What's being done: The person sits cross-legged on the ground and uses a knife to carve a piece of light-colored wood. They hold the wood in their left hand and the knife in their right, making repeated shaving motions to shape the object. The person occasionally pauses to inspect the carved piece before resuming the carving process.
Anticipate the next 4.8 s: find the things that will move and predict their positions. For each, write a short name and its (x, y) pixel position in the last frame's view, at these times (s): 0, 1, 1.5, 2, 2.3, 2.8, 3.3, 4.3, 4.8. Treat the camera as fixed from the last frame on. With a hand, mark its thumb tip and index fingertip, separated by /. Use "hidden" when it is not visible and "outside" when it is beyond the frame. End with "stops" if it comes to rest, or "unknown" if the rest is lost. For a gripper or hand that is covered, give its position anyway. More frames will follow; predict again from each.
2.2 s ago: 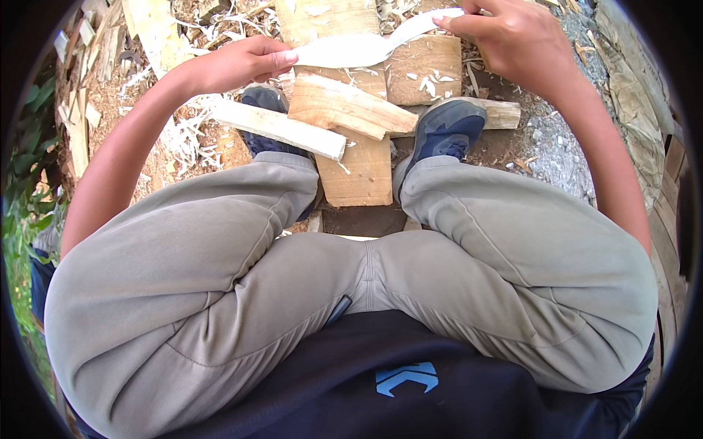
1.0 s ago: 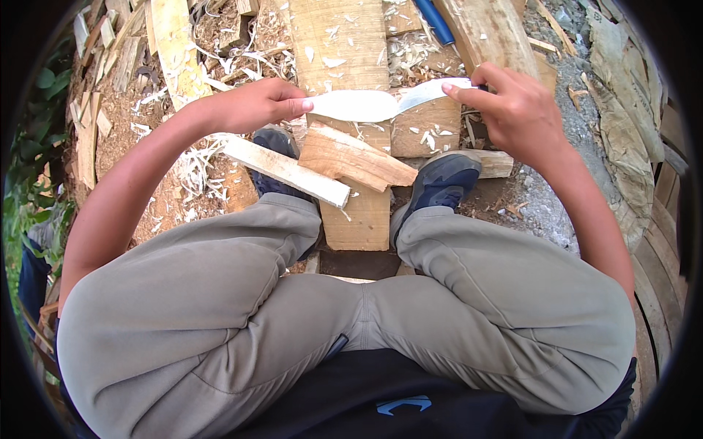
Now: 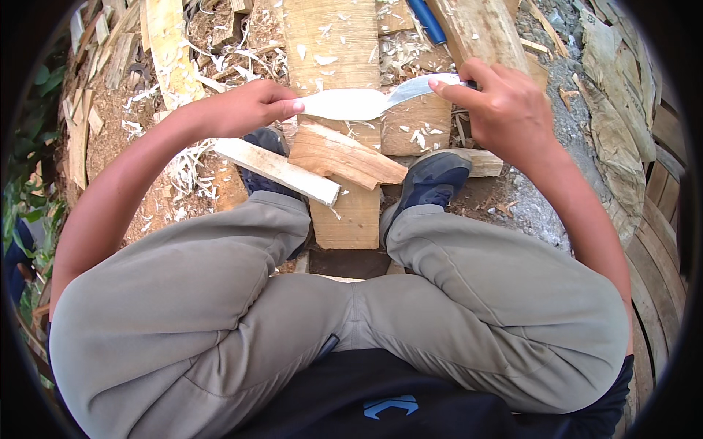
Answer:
carving knife with steel blade: (429, 83) (431, 82) (432, 88) (423, 93) (438, 74) (426, 102) (423, 109) (406, 94) (393, 88)
left hand: (310, 105)/(279, 124) (309, 104)/(280, 123) (307, 104)/(274, 122) (309, 106)/(275, 127) (308, 107)/(278, 130) (304, 109)/(275, 134) (306, 109)/(294, 124) (304, 113)/(288, 133) (302, 114)/(291, 133)
right hand: (473, 92)/(438, 88) (479, 85)/(444, 82) (480, 101)/(443, 91) (465, 115)/(432, 102) (474, 86)/(452, 74) (443, 105)/(442, 103) (443, 113)/(438, 111) (422, 96)/(416, 92) (404, 90)/(398, 90)

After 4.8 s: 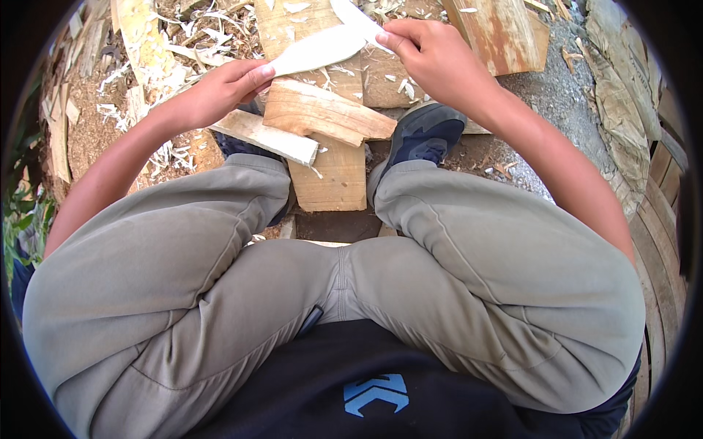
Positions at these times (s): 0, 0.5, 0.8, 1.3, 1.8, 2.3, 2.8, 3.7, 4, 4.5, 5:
carving knife with steel blade: (376, 34) (380, 38) (386, 44) (382, 38) (376, 33) (374, 30) (376, 26) (376, 38) (360, 58) (372, 37) (374, 39)
right hand: (387, 35)/(382, 36) (395, 41)/(400, 50) (402, 48)/(404, 54) (396, 40)/(395, 35) (393, 34)/(393, 32) (399, 26)/(408, 26) (398, 22)/(409, 19) (405, 31)/(411, 28) (389, 45)/(395, 41) (403, 33)/(411, 32) (403, 33)/(413, 32)

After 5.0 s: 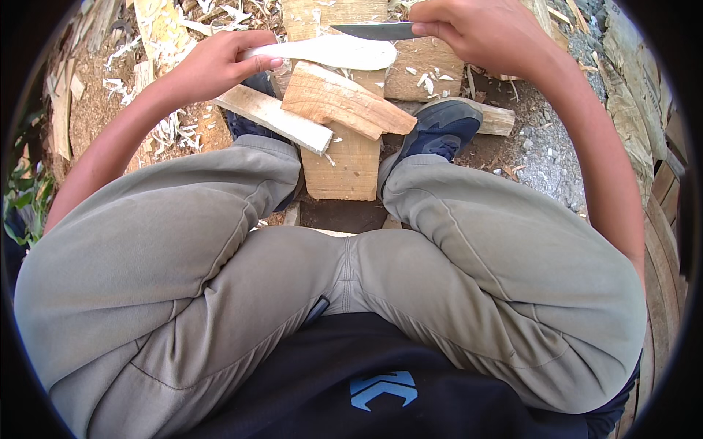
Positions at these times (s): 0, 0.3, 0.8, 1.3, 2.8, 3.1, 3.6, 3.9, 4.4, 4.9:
carving knife with steel blade: (401, 31) (405, 31) (398, 30) (398, 32) (410, 43) (415, 36) (414, 41) (418, 43) (421, 43) (406, 39)
right hand: (430, 29)/(439, 29) (433, 28)/(445, 29) (426, 28)/(438, 27) (428, 24)/(437, 22) (439, 45)/(447, 43) (446, 37)/(452, 37) (442, 42)/(455, 44) (445, 44)/(458, 45) (446, 44)/(461, 44) (433, 41)/(442, 40)

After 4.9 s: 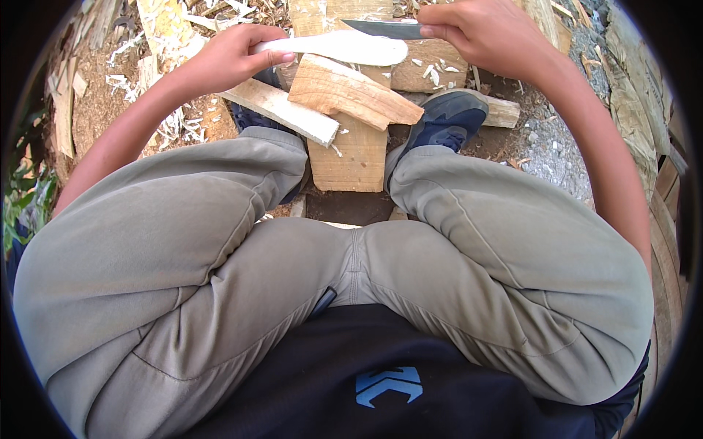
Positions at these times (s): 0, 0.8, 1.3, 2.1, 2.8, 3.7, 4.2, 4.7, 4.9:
carving knife with steel blade: (411, 31) (419, 41) (414, 41) (414, 42) (418, 46) (402, 56) (413, 43) (410, 53) (402, 50)
right hand: (438, 33)/(447, 31) (448, 44)/(455, 43) (454, 43)/(452, 41) (443, 41)/(453, 39) (449, 45)/(454, 44) (420, 61)/(420, 59) (430, 47)/(430, 43) (443, 56)/(430, 51) (437, 55)/(422, 49)

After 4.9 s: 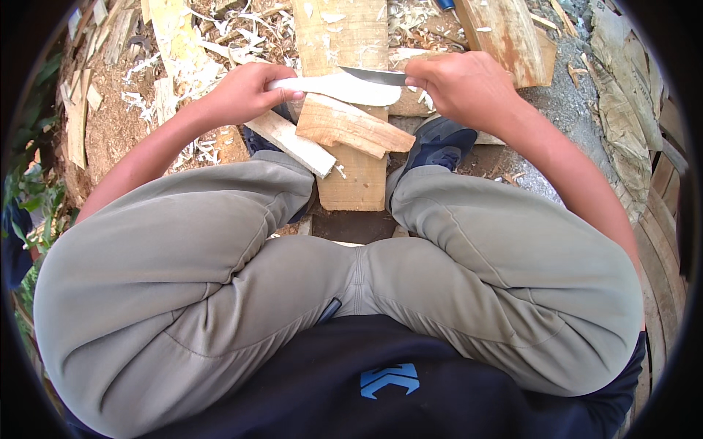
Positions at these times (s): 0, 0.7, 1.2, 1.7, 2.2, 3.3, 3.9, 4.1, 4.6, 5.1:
pale carved wooden spoon: (336, 87) (335, 27) stops
carving knife with steel blade: (398, 78) (403, 15) (403, 17) (392, 18) (403, 17) (408, 28) (409, 27) (402, 25) (407, 18) (402, 17)
left hand: (301, 94)/(293, 88) (299, 33)/(289, 32) (303, 32)/(287, 36) (300, 36)/(288, 38) (302, 37)/(291, 37) (302, 41)/(295, 41) (304, 44)/(292, 49) (305, 44)/(293, 49) (306, 45)/(298, 43) (307, 44)/(300, 42)
right hand: (429, 81)/(416, 76) (442, 16)/(424, 13) (421, 15)/(428, 18) (412, 19)/(417, 24) (420, 17)/(427, 20) (425, 29)/(423, 30) (425, 28)/(423, 28) (418, 27)/(418, 30) (423, 19)/(432, 21) (417, 17)/(423, 18)

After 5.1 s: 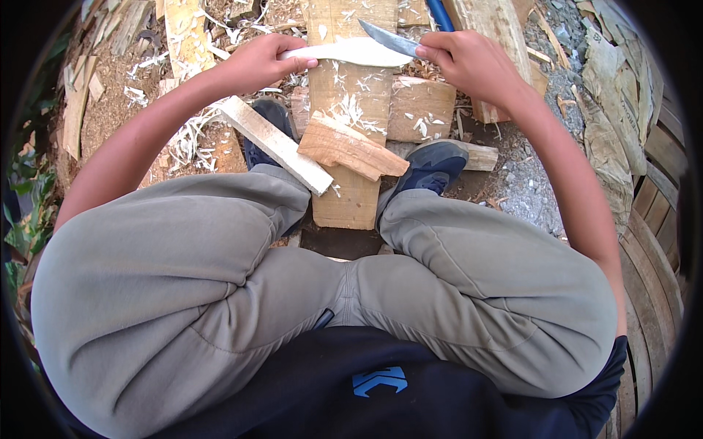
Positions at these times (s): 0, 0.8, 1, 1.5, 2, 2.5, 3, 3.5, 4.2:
carving knife with steel blade: (409, 47) (406, 43) (401, 42) (400, 45) (416, 41) (396, 39) (403, 52) (414, 43) (402, 44)
right hand: (423, 49)/(427, 49) (426, 40)/(440, 44) (422, 40)/(436, 44) (423, 43)/(433, 46) (437, 40)/(446, 42) (415, 37)/(426, 38) (419, 46)/(426, 44) (430, 42)/(436, 40) (423, 43)/(431, 45)

